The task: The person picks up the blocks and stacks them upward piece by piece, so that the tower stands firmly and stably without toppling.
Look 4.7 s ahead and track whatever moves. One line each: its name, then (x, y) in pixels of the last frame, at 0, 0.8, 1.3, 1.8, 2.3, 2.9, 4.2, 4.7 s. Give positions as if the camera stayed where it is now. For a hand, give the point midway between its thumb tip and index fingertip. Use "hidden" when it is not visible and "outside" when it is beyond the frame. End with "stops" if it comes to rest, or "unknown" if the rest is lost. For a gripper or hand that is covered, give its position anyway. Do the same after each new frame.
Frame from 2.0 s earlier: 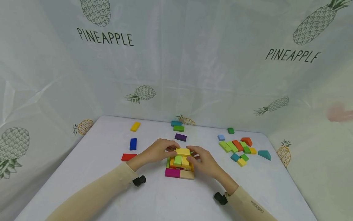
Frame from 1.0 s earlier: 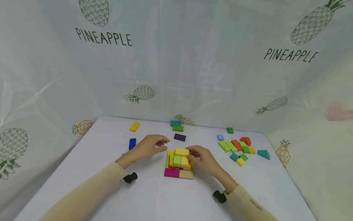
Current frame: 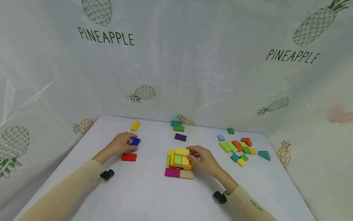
dark blue rectangular block: (136, 142) (148, 144) (174, 155) (180, 158) stops
left hand: (136, 144) (146, 147) (174, 158) (180, 161) stops

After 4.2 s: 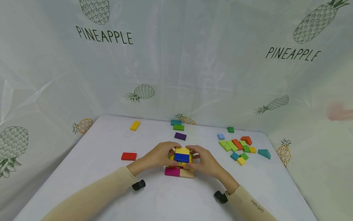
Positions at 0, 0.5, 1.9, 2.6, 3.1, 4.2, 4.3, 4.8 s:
red rectangular block: (129, 157) (129, 157) (129, 157) (129, 157) (148, 149) (183, 150) stops
left hand: (181, 158) (181, 158) (171, 150) (125, 160) (145, 152) (181, 152) stops

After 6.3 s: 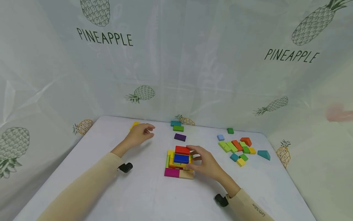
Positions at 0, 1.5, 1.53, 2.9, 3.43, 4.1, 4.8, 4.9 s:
yellow rectangular block: (135, 124) (157, 132) (159, 134) (182, 157) stops
left hand: (154, 132) (154, 136) (156, 137) (180, 155) (179, 157) (179, 157) (178, 156) (176, 152)

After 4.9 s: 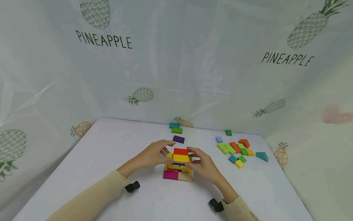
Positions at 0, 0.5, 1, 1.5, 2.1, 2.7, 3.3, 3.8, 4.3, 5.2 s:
purple rectangular block: (179, 139) (179, 139) (179, 139) (179, 139) (177, 139) (179, 139) (183, 149) stops
left hand: (175, 153) (170, 137) (176, 139) (177, 140) (175, 140) (176, 142) (179, 151) (179, 153) (179, 152) (174, 133)

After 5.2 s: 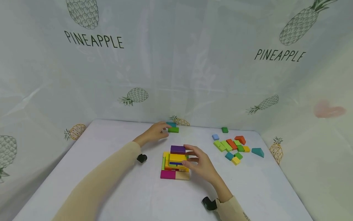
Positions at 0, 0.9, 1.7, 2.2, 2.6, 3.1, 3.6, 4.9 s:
green rectangular block: (173, 130) (167, 131) (165, 133) (169, 131) (173, 145) (177, 153) stops
left hand: (170, 132) (164, 135) (164, 134) (167, 133) (171, 148) (175, 156) stops

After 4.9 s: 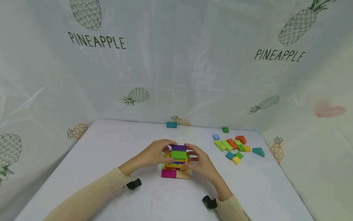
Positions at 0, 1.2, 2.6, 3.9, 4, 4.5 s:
teal rectangular block: (172, 125) (172, 125) (172, 125) (167, 130) (166, 130) (165, 132)
left hand: (177, 156) (176, 157) (172, 138) (164, 134) stops

